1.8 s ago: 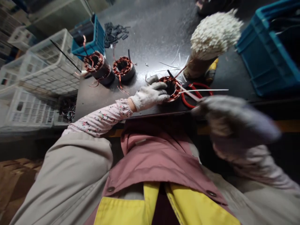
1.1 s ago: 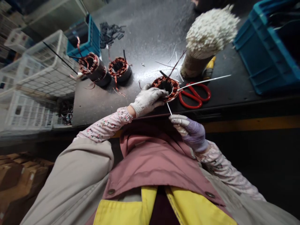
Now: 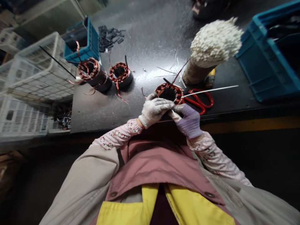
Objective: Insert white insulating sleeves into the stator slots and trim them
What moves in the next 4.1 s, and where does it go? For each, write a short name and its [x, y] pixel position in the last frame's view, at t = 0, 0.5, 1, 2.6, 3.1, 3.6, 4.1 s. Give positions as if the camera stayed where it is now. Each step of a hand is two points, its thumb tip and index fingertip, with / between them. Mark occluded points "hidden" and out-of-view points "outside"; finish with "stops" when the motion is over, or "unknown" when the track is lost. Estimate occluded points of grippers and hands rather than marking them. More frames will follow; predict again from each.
copper-wound stator: [169, 95] [169, 95] [169, 94] [160, 100] [162, 95] stops
thin white plastic strip: [172, 111] [172, 113] [171, 111] [192, 93] [195, 77] stops
thin white plastic strip: hidden hidden hidden hidden [170, 121] [170, 121] [167, 112]
left hand: [170, 108]/[173, 108] [170, 107]/[173, 107] [168, 107]/[172, 107] [157, 113]/[161, 107] [162, 109]/[165, 102] [162, 109]/[165, 100] [162, 109]/[164, 96]

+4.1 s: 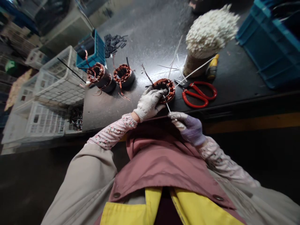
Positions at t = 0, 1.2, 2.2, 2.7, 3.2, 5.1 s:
copper-wound stator: [164, 91] [164, 90] [163, 89] [163, 88] [163, 94] [158, 98]
red-handled scissors: [195, 92] [195, 92] [195, 92] [195, 92] [195, 92] [194, 109]
thin white plastic strip: [195, 71] [198, 73] [195, 72] [196, 71] [196, 81] [182, 72]
left hand: [164, 105]/[165, 92] [166, 102]/[168, 102] [166, 102]/[169, 102] [166, 101]/[170, 97] [161, 111]/[160, 93] [152, 115]/[159, 104]
right hand: [174, 120]/[170, 118] [171, 120]/[175, 123] [164, 105]/[171, 106] unknown

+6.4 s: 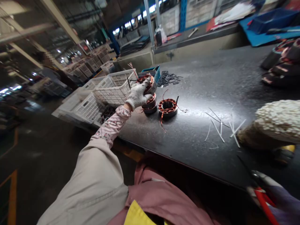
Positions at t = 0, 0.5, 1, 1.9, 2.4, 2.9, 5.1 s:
copper-wound stator: [147, 84] [145, 91] stops
copper-wound stator: [168, 109] [171, 108] [182, 125] [188, 137] [188, 135] [189, 133] [203, 139]
left hand: [150, 97]/[149, 79] [166, 107]/[167, 96] [180, 137]/[183, 126] [183, 148]/[184, 140] unknown

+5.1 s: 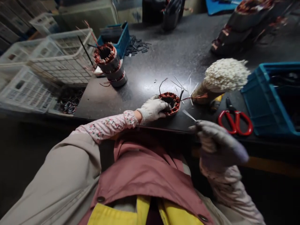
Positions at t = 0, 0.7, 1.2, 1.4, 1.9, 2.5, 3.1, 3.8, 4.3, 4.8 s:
thin white plastic strip: [189, 116] [171, 124] [172, 112] [172, 111] [171, 111] [170, 106] [171, 117] [178, 119] [184, 119] [192, 119]
left hand: [165, 116]/[168, 110] [168, 115]/[171, 105] [167, 113]/[169, 102] [167, 112]/[169, 101] [167, 113]/[167, 102] [165, 113]/[165, 98] [169, 114]/[172, 113] [170, 117]/[176, 108] [165, 120]/[171, 112] [157, 110]/[161, 110]
right hand: [198, 136]/[198, 128] [174, 141]/[172, 139] [170, 126]/[169, 124] [168, 124]/[168, 124] [169, 126]/[169, 126] [167, 122]/[167, 122] [169, 118]/[169, 120] [181, 129]/[181, 131] [191, 100]/[186, 99] [179, 110]/[174, 109]

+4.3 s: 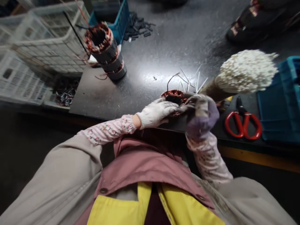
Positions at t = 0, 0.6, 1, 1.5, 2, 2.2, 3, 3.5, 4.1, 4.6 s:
copper-wound stator: [174, 102] [169, 98] [164, 101] [168, 102] [173, 99] stops
thin white plastic strip: [188, 120] [196, 119] [187, 119] [204, 112] [212, 102] [214, 102] [214, 103] [214, 106] stops
thin white plastic strip: hidden hidden hidden hidden [188, 118] [178, 126] [175, 124] [174, 115] [175, 118] [171, 124]
left hand: [166, 118]/[173, 109] [158, 106]/[163, 107] [154, 104]/[158, 104] [160, 114]/[167, 110] [169, 111]/[173, 107] [171, 110]/[174, 104] [171, 111]/[175, 105] [170, 110]/[176, 101] [174, 112]/[176, 113] [173, 110]/[175, 110]
right hand: [199, 100]/[193, 98] [182, 109]/[177, 108] [228, 89]/[240, 82] unknown

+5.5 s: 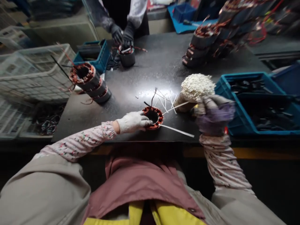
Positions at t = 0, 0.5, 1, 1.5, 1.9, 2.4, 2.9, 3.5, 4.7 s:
red-handled scissors: [226, 130] [226, 130] [226, 130] [226, 130] [226, 130] [226, 130] [226, 130] [226, 130] [206, 147]
thin white plastic strip: [176, 107] [182, 108] [183, 108] [182, 107] [181, 108] [181, 109] [181, 110] [184, 112] [179, 110]
thin white plastic strip: hidden [175, 122] [159, 138] [155, 128] [152, 130] [155, 123] [157, 128] [161, 132] [165, 131]
left hand: [146, 128]/[153, 124] [152, 127]/[155, 122] [153, 126]/[155, 120] [153, 125]/[156, 114] [153, 124]/[155, 113] [152, 123]/[155, 117] [153, 125]/[157, 125] [155, 125]/[159, 122] [152, 130]/[152, 127]
right hand: [198, 103]/[200, 97] [193, 132]/[192, 129] [166, 161]/[164, 160] [157, 146]/[155, 144] [155, 137]/[152, 138] [154, 129]/[153, 130] [154, 128]/[154, 130] [160, 141]/[164, 144] [198, 143]/[195, 131]

